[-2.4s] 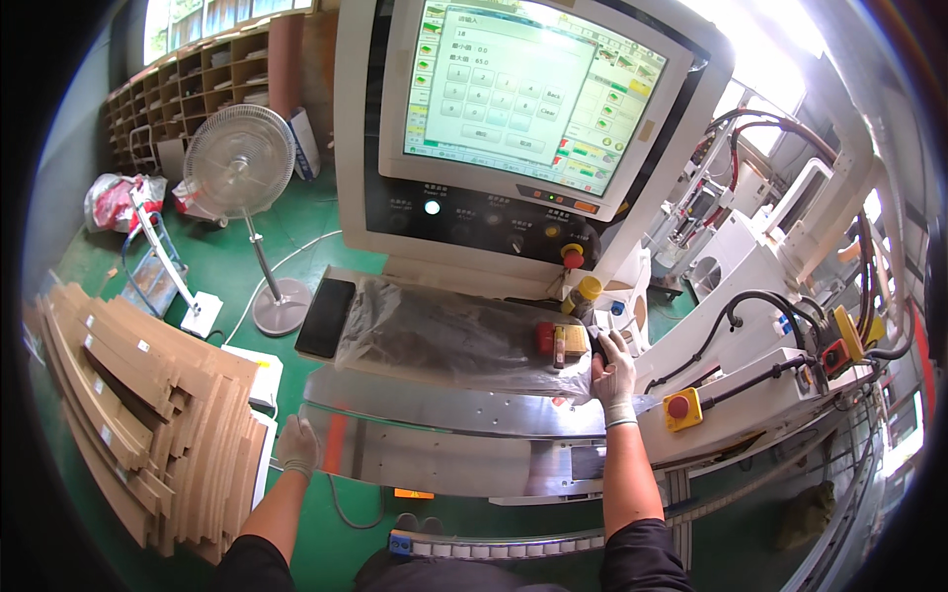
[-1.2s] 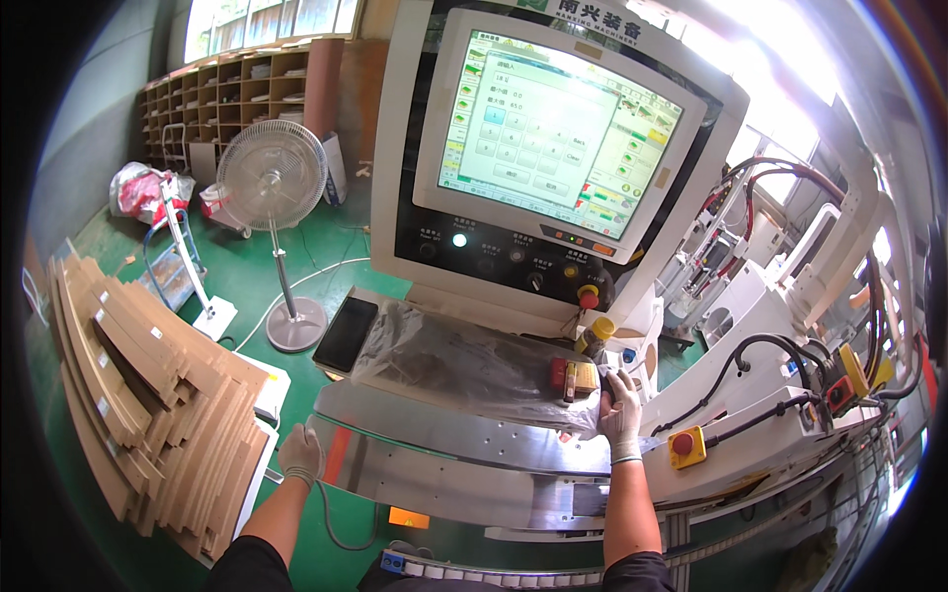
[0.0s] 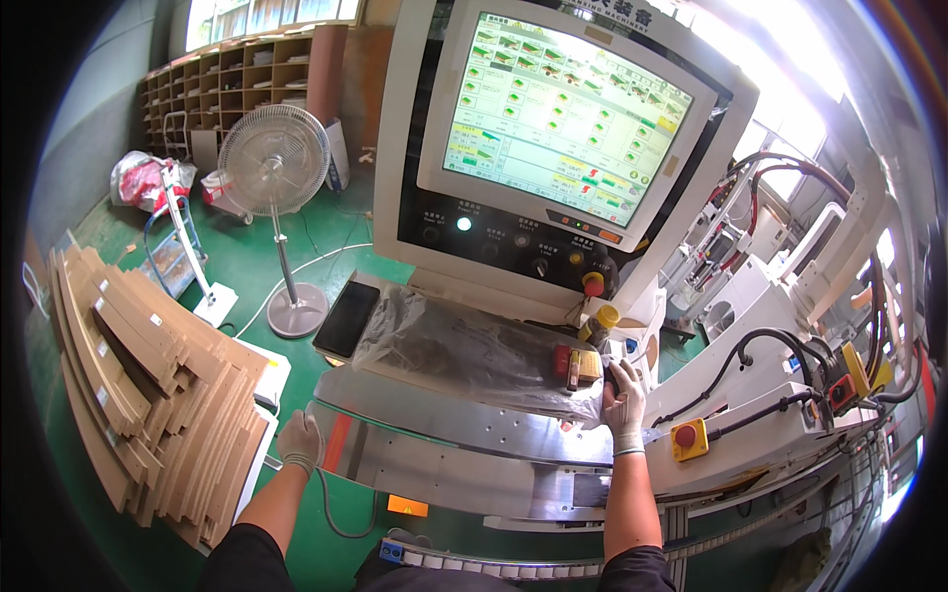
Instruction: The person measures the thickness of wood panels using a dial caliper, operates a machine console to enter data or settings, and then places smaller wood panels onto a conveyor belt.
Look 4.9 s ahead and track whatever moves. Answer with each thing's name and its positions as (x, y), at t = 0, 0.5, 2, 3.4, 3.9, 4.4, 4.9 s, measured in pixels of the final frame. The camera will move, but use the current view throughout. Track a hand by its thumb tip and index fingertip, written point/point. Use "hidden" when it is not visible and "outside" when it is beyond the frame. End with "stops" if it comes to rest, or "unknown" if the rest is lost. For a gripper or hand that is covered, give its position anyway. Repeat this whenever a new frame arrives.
left hand: (309, 416)/(304, 423) (310, 415)/(304, 422) (306, 415)/(302, 422) (313, 464)/(317, 464) (180, 490)/(187, 488) (161, 485)/(148, 476) (127, 496)/(133, 505)
right hand: (610, 386)/(614, 364) (610, 387)/(615, 364) (608, 387)/(613, 365) (436, 550)/(432, 535) (354, 524)/(361, 515) (326, 554)/(327, 549) (226, 520)/(235, 516)

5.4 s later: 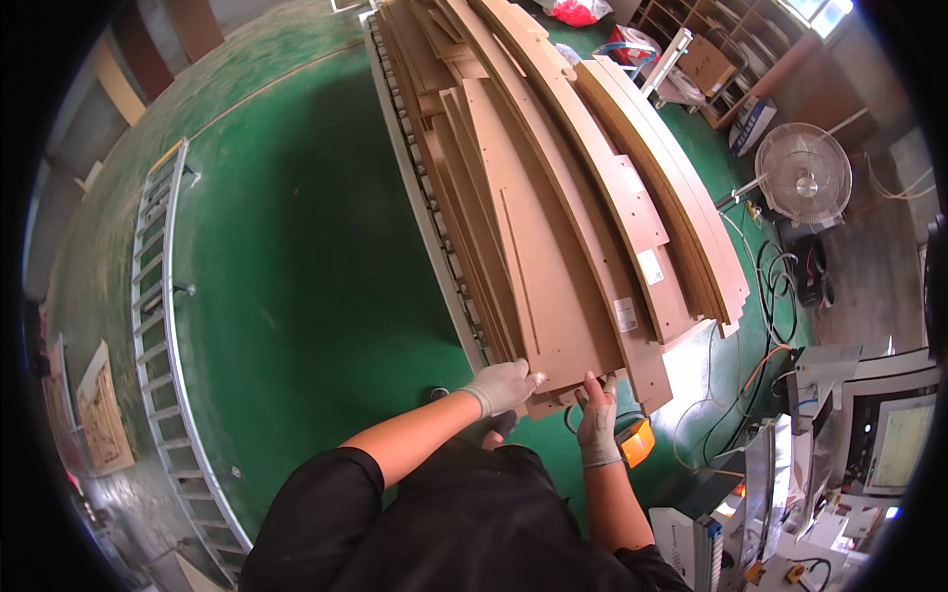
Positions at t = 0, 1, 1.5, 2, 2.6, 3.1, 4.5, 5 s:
small square wood panel: hidden (446, 29) (446, 29) (447, 36) (398, 73) (362, 103) (316, 139) (249, 264)
small square wood panel: hidden hidden hidden hidden (441, 35) (448, 45) (426, 54) (339, 100)
long narrow wood strip: (567, 192) (567, 192) (567, 192) (462, 28) (472, 37) (586, 201) stops
left hand: (541, 376)/(519, 378) (299, 206)/(302, 213) (318, 79)/(326, 89) (447, 4)/(451, 20) (444, 22)/(439, 28) (435, 39)/(446, 32) (407, 41)/(410, 53) (323, 74)/(322, 84)
right hand: (590, 376)/(595, 364) (388, 103)/(390, 108) (447, 46)/(449, 55) (447, 53)/(448, 61) (361, 94)/(366, 109) (318, 122)/(327, 143) (268, 151)/(279, 168) (224, 267)/(233, 273)

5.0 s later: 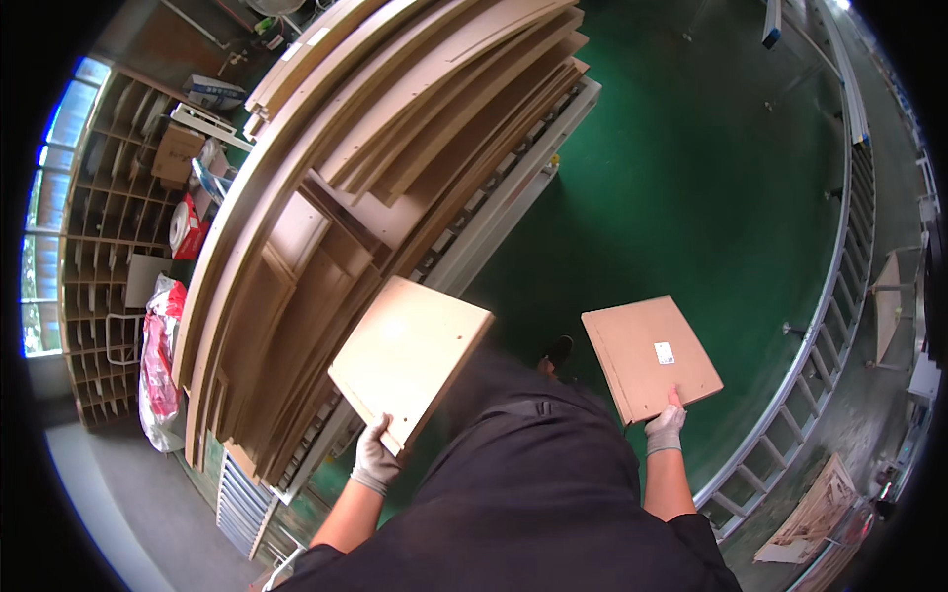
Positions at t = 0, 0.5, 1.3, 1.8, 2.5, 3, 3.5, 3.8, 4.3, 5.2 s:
small square wood panel: (650, 358) (728, 347) (807, 74) outside outside outside outside outside outside outside
small square wood panel: (409, 360) (623, 233) outside outside outside outside (614, 5) (622, 5) (576, 10) (576, 14)
left hand: (382, 411)/(395, 409) (595, 241)/(595, 248) outside outside outside outside/(572, 0) (618, 4)/(623, 15) (611, 3)/(615, 12) (589, 12)/(588, 21) (594, 15)/(593, 28)
right hand: (674, 383)/(667, 378) (740, 365)/(736, 363) (836, 107)/(825, 106) outside outside outside outside outside outside outside

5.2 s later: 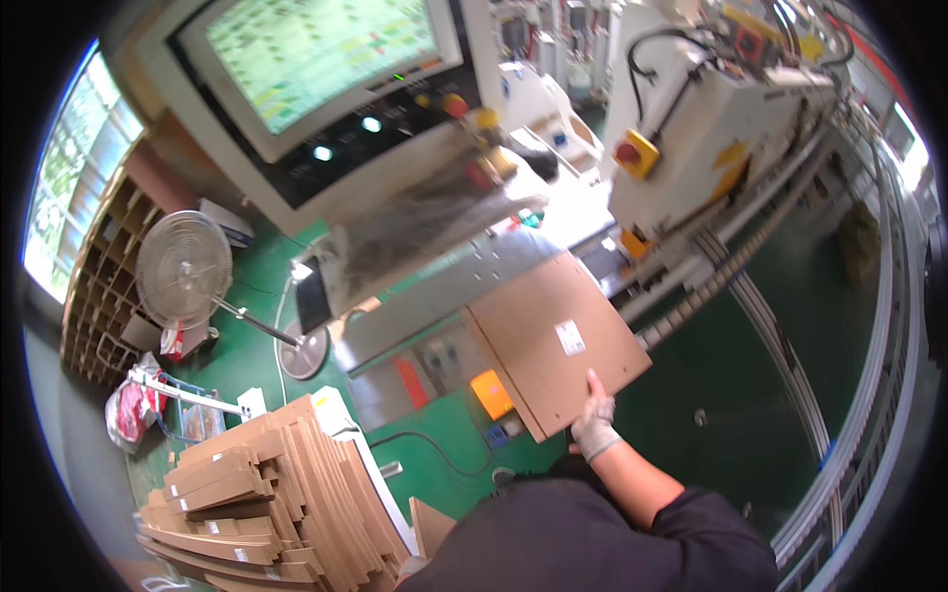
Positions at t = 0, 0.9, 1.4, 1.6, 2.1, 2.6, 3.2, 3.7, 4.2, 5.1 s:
small square wood panel: (557, 343) (573, 324) (578, 312) (579, 315) (586, 302) (633, 255) (685, 260) (609, 348) stops
small square wood panel: (431, 528) (431, 503) (461, 505) (466, 500) (450, 500) (458, 502) (446, 508) (378, 501) (500, 412) (552, 347)
left hand: (435, 555)/(426, 563) (432, 528)/(420, 535) (454, 550)/(448, 545) (455, 540)/(450, 547) (442, 535)/(441, 535) (455, 531)/(448, 540) (441, 545)/(430, 553) (364, 575)/(365, 572) (463, 463)/(472, 466) (497, 367)/(488, 326)
right hand: (595, 373)/(585, 371) (584, 382)/(573, 400) (593, 375)/(582, 386) (593, 380)/(581, 386) (572, 396)/(567, 395) (650, 340)/(622, 340) (695, 298)/(698, 292) (531, 446)/(525, 446) (575, 431)/(571, 430) (562, 410)/(568, 401)

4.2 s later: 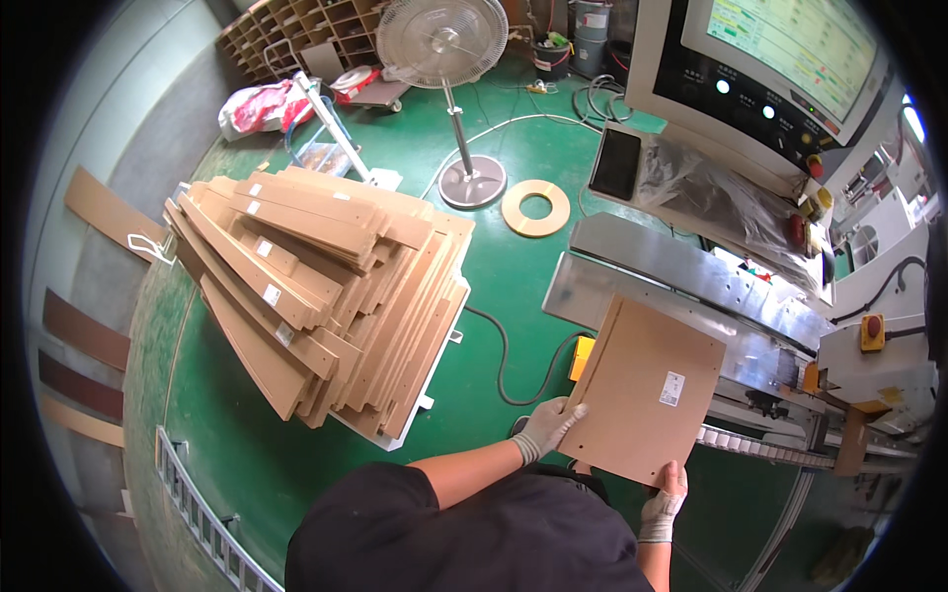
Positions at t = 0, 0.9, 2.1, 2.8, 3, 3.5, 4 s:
small square wood panel: (644, 392) (711, 381) (724, 399) (794, 418) (809, 425) hidden hidden
left hand: (582, 405)/(575, 410) (671, 356)/(694, 321) (676, 346)/(683, 312) (678, 339)/(687, 314) (681, 331)/(681, 305) (509, 361)/(502, 352) (332, 391)/(345, 384)
right hand: (675, 457)/(668, 453) (675, 432)/(677, 429) (729, 453)/(707, 440) (797, 468)/(794, 454) (795, 446)/(804, 442) (637, 404)/(636, 391) (456, 358)/(456, 351)

